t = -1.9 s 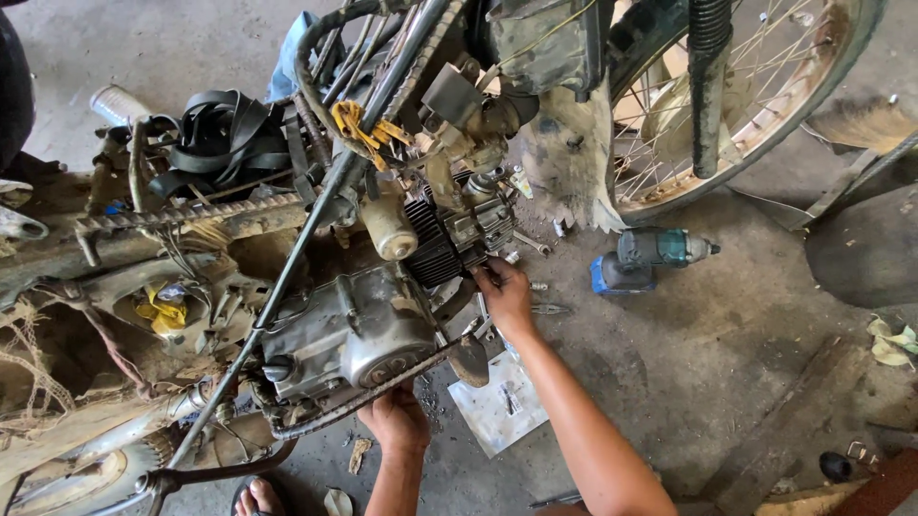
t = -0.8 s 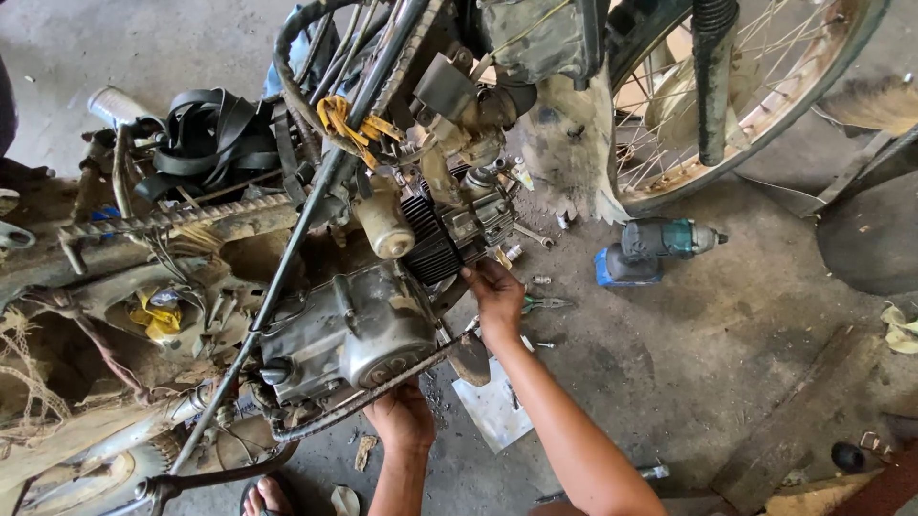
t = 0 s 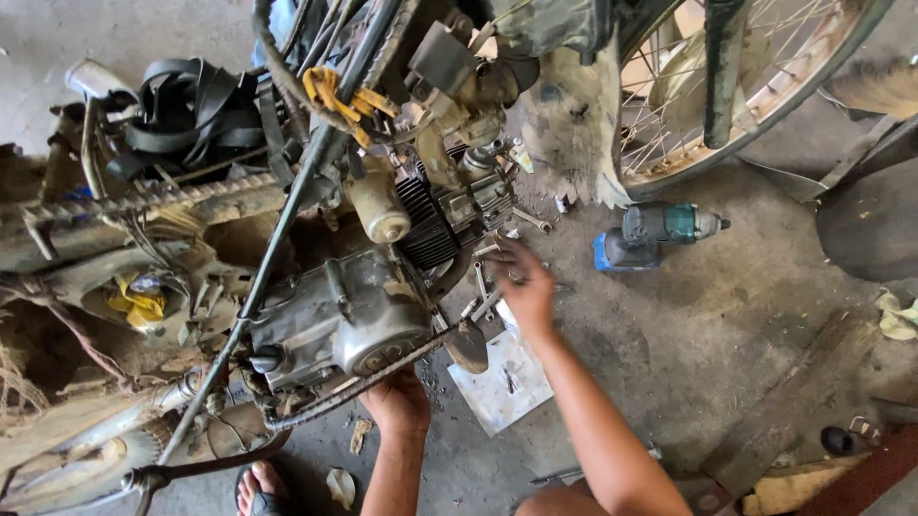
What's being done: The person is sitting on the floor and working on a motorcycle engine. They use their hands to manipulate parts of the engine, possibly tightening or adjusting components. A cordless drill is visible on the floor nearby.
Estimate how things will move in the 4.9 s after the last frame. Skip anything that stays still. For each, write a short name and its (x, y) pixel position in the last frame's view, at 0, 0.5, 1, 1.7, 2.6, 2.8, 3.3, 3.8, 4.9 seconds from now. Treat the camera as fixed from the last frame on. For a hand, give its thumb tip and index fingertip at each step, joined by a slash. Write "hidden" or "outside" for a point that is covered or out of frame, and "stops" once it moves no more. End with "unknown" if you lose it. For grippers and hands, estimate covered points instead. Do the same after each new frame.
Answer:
small silver bolt: (541, 332) (538, 335) (479, 260) (476, 254) stops
right hand: (496, 263)/(507, 244) (536, 339)/(540, 327) (481, 263)/(483, 261) (474, 258)/(476, 256) (477, 257)/(479, 252) (475, 258)/(479, 251) (471, 260)/(478, 257) stops

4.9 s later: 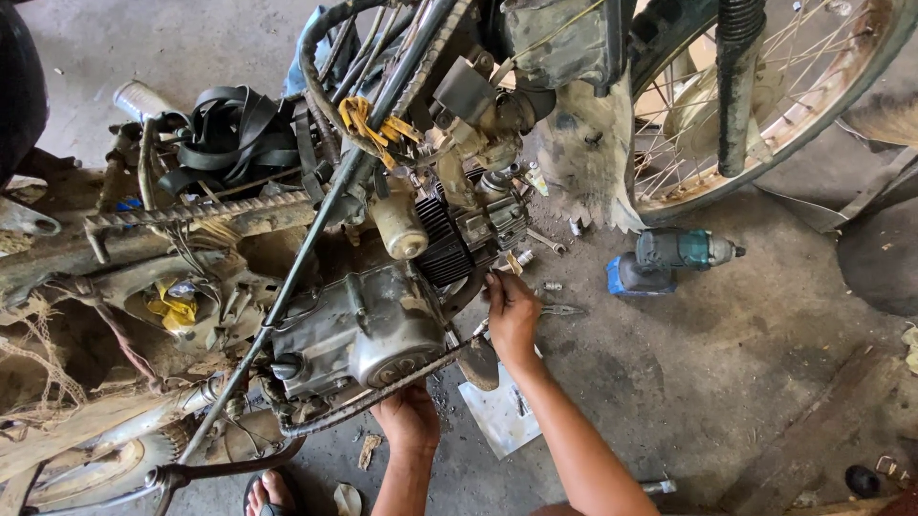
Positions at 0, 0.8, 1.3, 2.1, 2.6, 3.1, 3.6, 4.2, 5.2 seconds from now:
left hand: (393, 371)/(389, 362) (386, 377)/(385, 362) (387, 377)/(384, 359) (378, 380)/(380, 358) stops
right hand: (489, 278)/(492, 279) (483, 278)/(492, 278) (488, 277)/(492, 275) (484, 277)/(492, 281) (485, 279)/(490, 277) (486, 278)/(490, 278) (478, 286)/(486, 284) (489, 275)/(489, 275) (469, 281)/(464, 276)

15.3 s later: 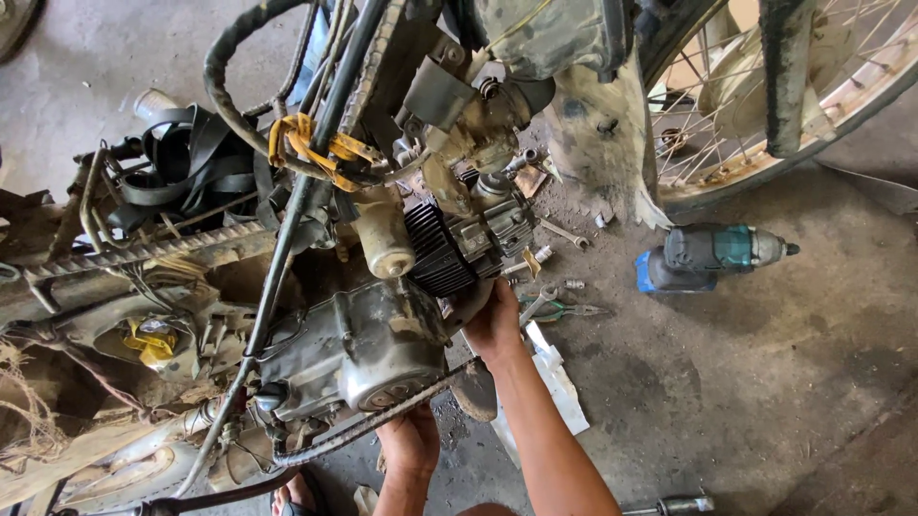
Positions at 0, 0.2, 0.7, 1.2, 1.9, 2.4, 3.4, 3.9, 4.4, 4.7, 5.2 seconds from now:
left hand: (390, 388)/(392, 373) (390, 389)/(391, 374) (390, 389)/(392, 375) (385, 390)/(389, 373) (381, 390)/(388, 372) (375, 396)/(388, 372) (374, 396)/(388, 373) (372, 399)/(387, 375) (373, 400)/(389, 374) (373, 398)/(388, 372) (372, 392)/(391, 368)
right hand: (495, 275)/(472, 269) (493, 276)/(474, 271) (492, 275)/(472, 273) (490, 275)/(470, 274) (484, 270)/(466, 273) (484, 274)/(467, 275) (484, 277)/(477, 291) (480, 272)/(465, 272) (486, 277)/(471, 277) (484, 276)/(469, 275) (508, 275)/(511, 269)

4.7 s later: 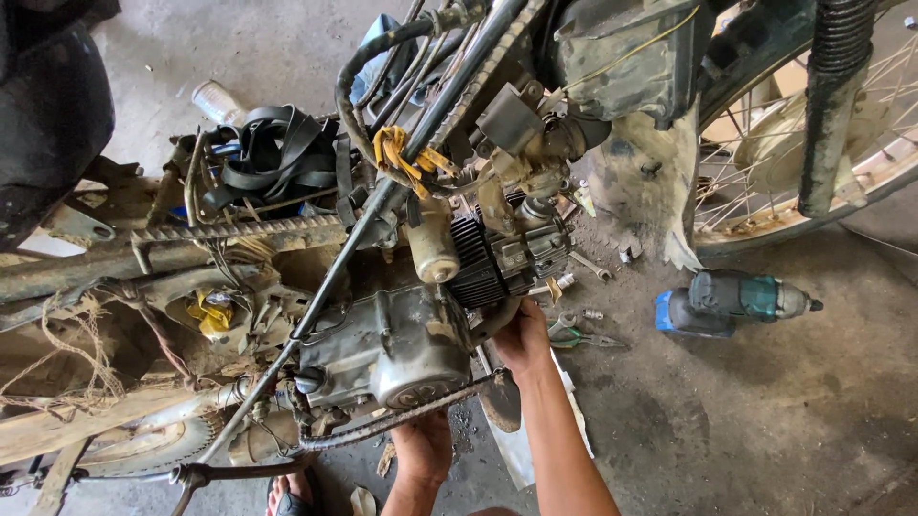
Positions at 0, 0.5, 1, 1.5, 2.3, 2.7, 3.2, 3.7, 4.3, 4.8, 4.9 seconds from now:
left hand: (396, 397)/(412, 374) (397, 391)/(416, 370) (439, 403)/(439, 378) (438, 403)/(447, 380) (432, 401)/(433, 376) (436, 400)/(435, 374) (436, 399)/(433, 372) (486, 437)/(491, 410) (460, 355)/(470, 330) (468, 358)/(485, 340) (466, 359)/(483, 343)
right hand: (517, 292)/(502, 289) (536, 294)/(539, 289) (526, 304)/(535, 295) (520, 313)/(527, 306) (525, 305)/(532, 305) (525, 308)/(532, 305) (521, 303)/(537, 291) (521, 302)/(538, 288) (526, 302)/(539, 292) (523, 303)/(533, 301) (525, 302)/(533, 301)

